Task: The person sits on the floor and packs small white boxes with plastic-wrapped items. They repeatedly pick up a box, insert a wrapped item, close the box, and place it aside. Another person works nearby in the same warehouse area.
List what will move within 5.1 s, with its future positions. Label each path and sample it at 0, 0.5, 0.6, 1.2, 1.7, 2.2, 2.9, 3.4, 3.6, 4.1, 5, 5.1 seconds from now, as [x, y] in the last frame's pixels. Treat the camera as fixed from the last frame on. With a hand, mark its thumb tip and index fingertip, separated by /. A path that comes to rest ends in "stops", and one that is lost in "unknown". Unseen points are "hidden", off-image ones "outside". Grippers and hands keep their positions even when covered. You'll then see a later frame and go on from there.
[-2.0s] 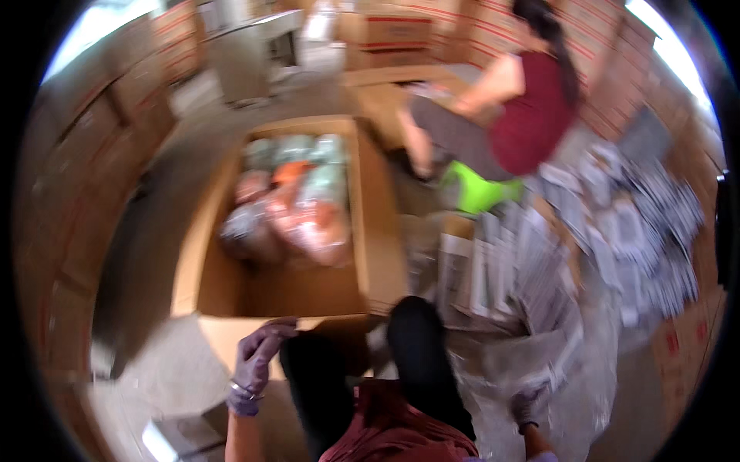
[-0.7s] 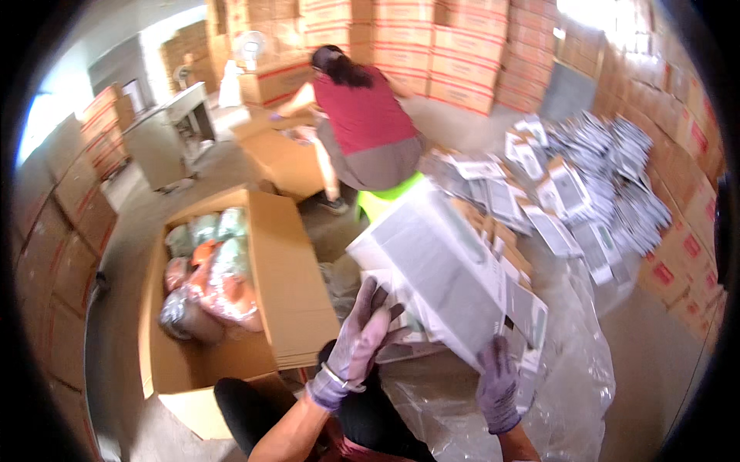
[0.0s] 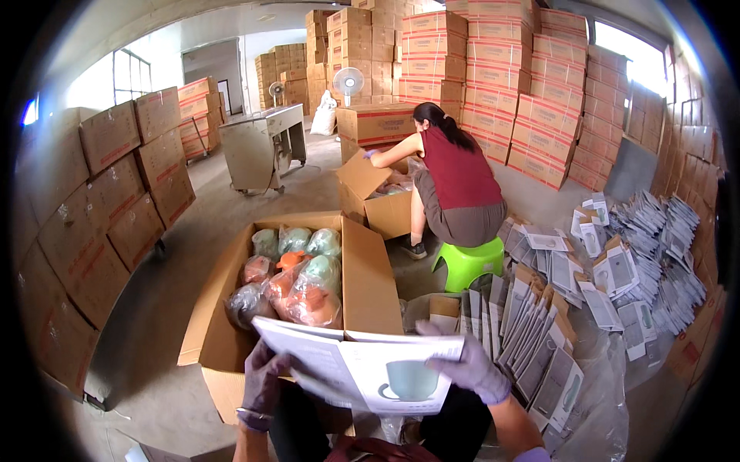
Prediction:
grey and white product box with cord handle: [358, 367] [348, 371] [348, 379] [268, 350] [238, 383] [176, 375] [200, 448] outside outside outside stops
pink thermos jug in plastic wrap: [314, 307] [314, 307] [314, 307] [314, 307] [314, 307] [314, 307] [314, 307] [317, 318] [316, 324] [258, 335] outside [265, 458]
left hand: [287, 357]/[286, 336] [295, 324]/[328, 318] [289, 341]/[313, 321] [183, 363]/[178, 348] [161, 398]/[163, 387] [112, 416]/[128, 394] outside outside outside [217, 367]/[191, 348] [197, 374]/[209, 380] [206, 394]/[210, 382]
right hand: [425, 364]/[418, 330] [370, 427]/[394, 357] [369, 438]/[392, 358] [389, 369]/[409, 328] [349, 306]/[353, 262] [197, 364]/[186, 362] [213, 426]/[201, 425] [300, 310]/[296, 307] [301, 321]/[299, 320] [293, 321]/[290, 309] [244, 445]/[241, 432] [253, 400]/[263, 411]

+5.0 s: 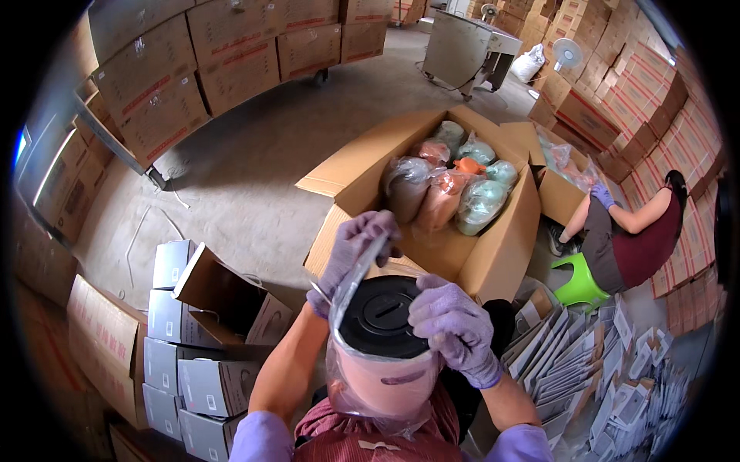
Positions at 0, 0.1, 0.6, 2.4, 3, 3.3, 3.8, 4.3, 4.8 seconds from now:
grey and white product box with cord handle: [237, 310] [237, 310] [237, 310] [232, 312] [230, 307] [240, 300] [239, 298] [235, 308] [210, 333]
pink thermos jug in plastic wrap: [384, 352] [392, 351] [443, 357] [237, 309] hidden hidden hidden hidden hidden
left hand: [381, 222]/[387, 234] [373, 247]/[379, 236] [371, 387]/[390, 370] [216, 314]/[215, 304] [223, 330]/[222, 322] [188, 292]/[187, 281] [239, 325]/[229, 304] [246, 340]/[231, 319] [242, 357]/[230, 347]
right hand: [426, 339]/[424, 320] [449, 290]/[442, 304] [524, 314]/[518, 317] [258, 289]/[268, 294] [236, 325]/[220, 308] [242, 320]/[235, 305] [265, 303]/[263, 291] [268, 330]/[251, 305] [240, 330]/[229, 314]

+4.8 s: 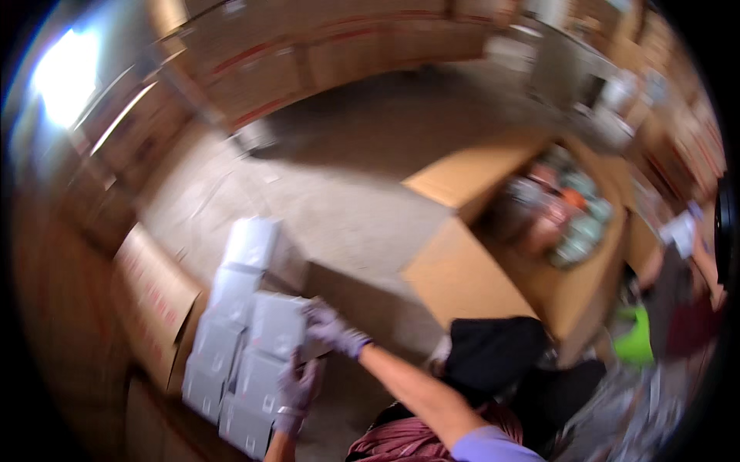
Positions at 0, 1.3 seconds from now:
left hand: [318, 360]/[304, 345] [539, 300]/[543, 280]
right hand: [315, 326]/[308, 307] outside

